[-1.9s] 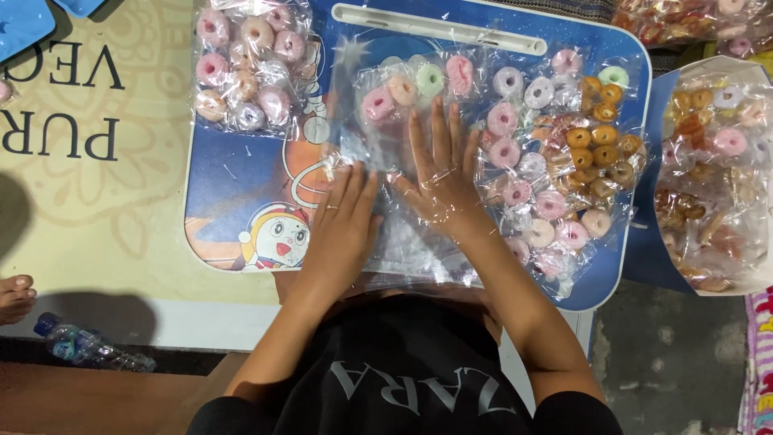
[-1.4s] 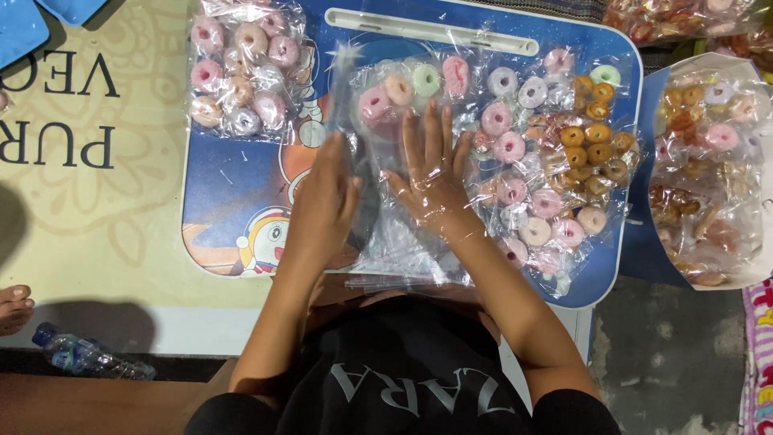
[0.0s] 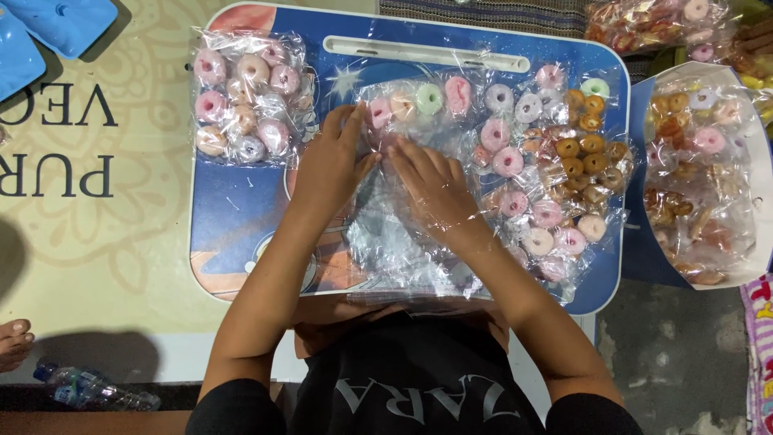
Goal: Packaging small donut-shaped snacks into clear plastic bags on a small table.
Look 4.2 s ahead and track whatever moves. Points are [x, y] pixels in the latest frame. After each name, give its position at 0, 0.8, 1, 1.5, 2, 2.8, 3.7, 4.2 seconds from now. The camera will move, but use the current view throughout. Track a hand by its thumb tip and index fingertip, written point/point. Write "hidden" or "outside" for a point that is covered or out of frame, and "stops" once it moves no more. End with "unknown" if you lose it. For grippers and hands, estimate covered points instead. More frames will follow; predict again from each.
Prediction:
wrapped pink donut snack: [507, 162] [507, 162] [507, 162] [507, 162] [507, 162] [507, 162] [526, 157] [452, 140]
left hand: [374, 156]/[361, 106] [411, 169]/[406, 113] [413, 170]/[406, 113] [413, 173]/[406, 114] [412, 173]/[405, 114] [405, 170]/[409, 126] [394, 157]/[409, 121] [448, 151]/[449, 113]
right hand: [403, 185]/[393, 148] [411, 190]/[409, 140] [416, 187]/[422, 139] [417, 182]/[426, 132] [421, 172]/[436, 125] [420, 264]/[405, 222] [525, 181]/[548, 160] [482, 125]/[506, 100]

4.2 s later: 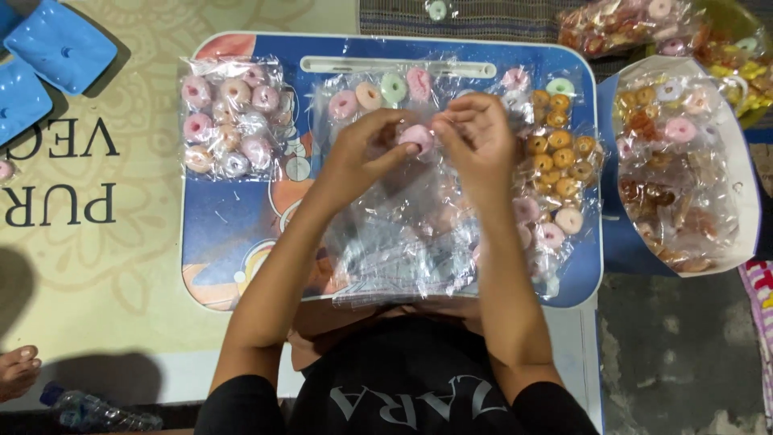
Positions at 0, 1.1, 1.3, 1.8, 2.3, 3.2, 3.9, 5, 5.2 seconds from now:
wrapped pink donut snack: [417, 141] [396, 128] [397, 129] [398, 137] [403, 137] [411, 148] [391, 140] [548, 135] [501, 187]
left hand: [415, 153]/[412, 117] [386, 139]/[379, 121] [384, 140]/[377, 120] [382, 136]/[377, 127] [387, 138]/[383, 129] [391, 143]/[390, 139] [385, 141]/[371, 97] [378, 152]/[374, 103] [394, 233]/[396, 163]
right hand: [442, 124]/[463, 101] [413, 132]/[421, 125] [412, 134]/[423, 125] [420, 128]/[423, 125] [424, 122]/[419, 128] [429, 120]/[425, 130] [392, 142]/[405, 127] [541, 152]/[595, 106] [511, 206]/[535, 167]

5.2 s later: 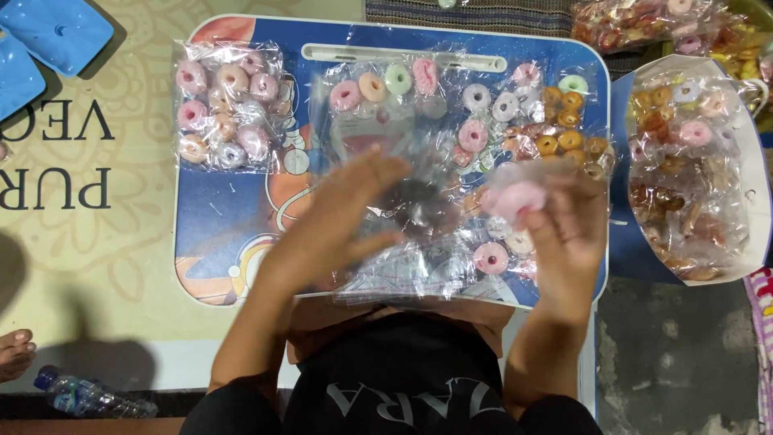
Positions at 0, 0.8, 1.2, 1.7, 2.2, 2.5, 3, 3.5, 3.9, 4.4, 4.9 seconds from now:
wrapped pink donut snack: [517, 199] [443, 279] [424, 230] [422, 228] [401, 193] [388, 173] [379, 163] [371, 152] [364, 141] stops
left hand: [400, 240]/[406, 167] [403, 228]/[415, 212] [408, 218]/[406, 219] [410, 224]/[407, 222] [415, 227]/[409, 221] [414, 227]/[408, 222] [413, 227]/[408, 223] [413, 230]/[408, 227] [414, 231]/[410, 227] [413, 232]/[408, 227] [418, 234]/[414, 221]
right hand: [526, 219]/[553, 179] [451, 279]/[445, 246] [441, 259]/[448, 219] [428, 279]/[419, 246] [416, 243]/[396, 217] [404, 236]/[385, 217] [406, 217]/[387, 174] [396, 207]/[378, 173] [383, 192]/[369, 155] [389, 187]/[375, 146] [388, 191]/[372, 145]

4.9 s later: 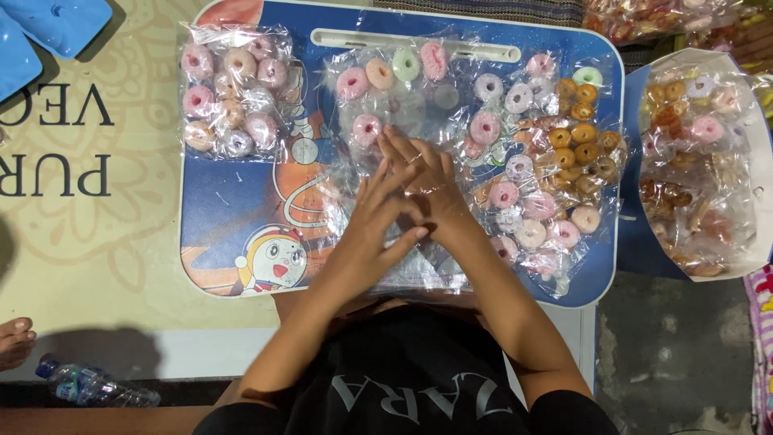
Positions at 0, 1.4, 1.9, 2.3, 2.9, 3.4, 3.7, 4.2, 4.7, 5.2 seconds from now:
wrapped pink donut snack: [539, 205] [539, 205] [539, 205] [554, 195] [475, 94] [401, 107] [402, 118] [404, 133] stops
left hand: [426, 227]/[421, 214] [405, 150]/[411, 105] [407, 155]/[412, 111] [405, 152]/[413, 108] [395, 142]/[421, 113] [379, 121]/[373, 81] [401, 143]/[386, 97] [394, 127]/[394, 116] [405, 130]/[395, 104] [388, 115]/[385, 113]
right hand: [394, 183]/[378, 136] [473, 245]/[451, 213] [563, 204]/[575, 199] [580, 201]/[588, 200] [484, 127]/[488, 126] [419, 140]/[420, 137] [425, 145]/[442, 113] [424, 139]/[434, 119] [435, 126]/[434, 115] [433, 130]/[443, 113]

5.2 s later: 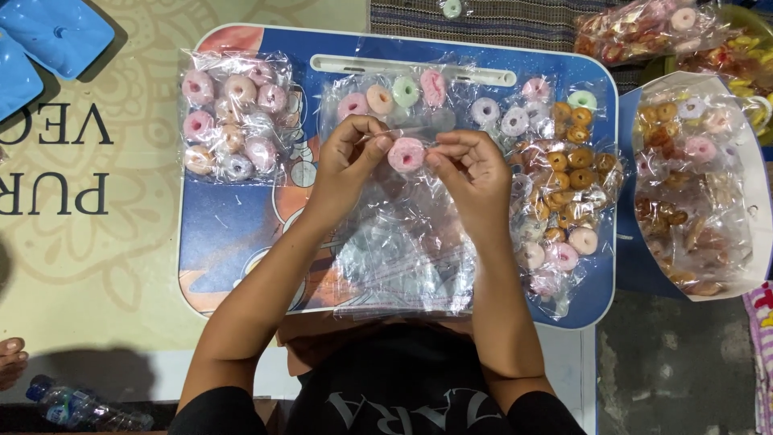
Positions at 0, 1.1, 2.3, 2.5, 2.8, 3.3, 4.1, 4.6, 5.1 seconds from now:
wrapped pink donut snack: [406, 155] [398, 166] [426, 164] [428, 163] [425, 162] [425, 155] [441, 146] [604, 154] [459, 271]
left hand: [389, 140]/[385, 138] [388, 141]/[388, 144] [416, 174]/[411, 153] [415, 173]/[410, 154] [416, 171]/[411, 150] [408, 165]/[404, 150] [420, 176]/[402, 120] [436, 242]/[437, 225] [443, 232]/[444, 225]
right hand: [432, 155]/[441, 138] [416, 172]/[421, 152] [447, 149]/[446, 151] [448, 148]/[446, 152] [445, 149]/[447, 150] [417, 171]/[438, 130] [437, 158]/[463, 123] [580, 168]/[628, 168] [472, 288]/[463, 271]

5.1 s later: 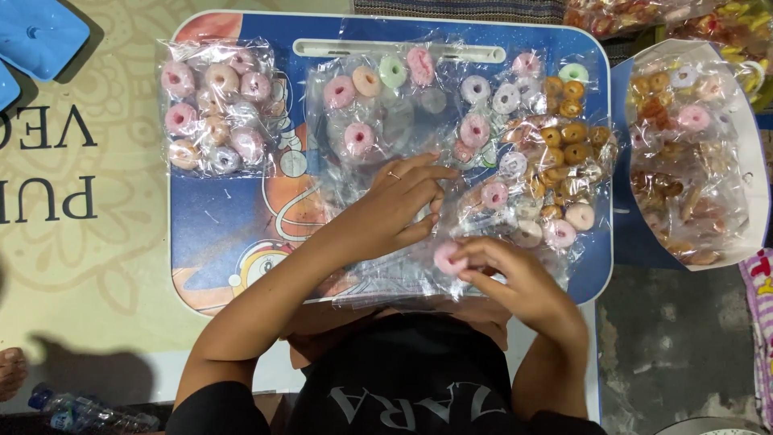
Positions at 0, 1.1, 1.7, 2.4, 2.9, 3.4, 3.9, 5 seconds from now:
wrapped pink donut snack: [451, 257] hidden [395, 136] [386, 130] stops
left hand: [433, 219]/[433, 211] [440, 219]/[435, 212] [443, 217]/[434, 213] [443, 215]/[434, 212] [332, 113]/[348, 74] [318, 102]/[330, 70] [323, 104]/[337, 74] [331, 109]/[344, 80]
right hand: [464, 274]/[455, 257] [417, 241]/[411, 215] [398, 203]/[384, 180] [393, 192]/[389, 153] [390, 190]/[380, 144] [388, 192]/[375, 139] [394, 181]/[371, 133] [399, 249]/[387, 203]

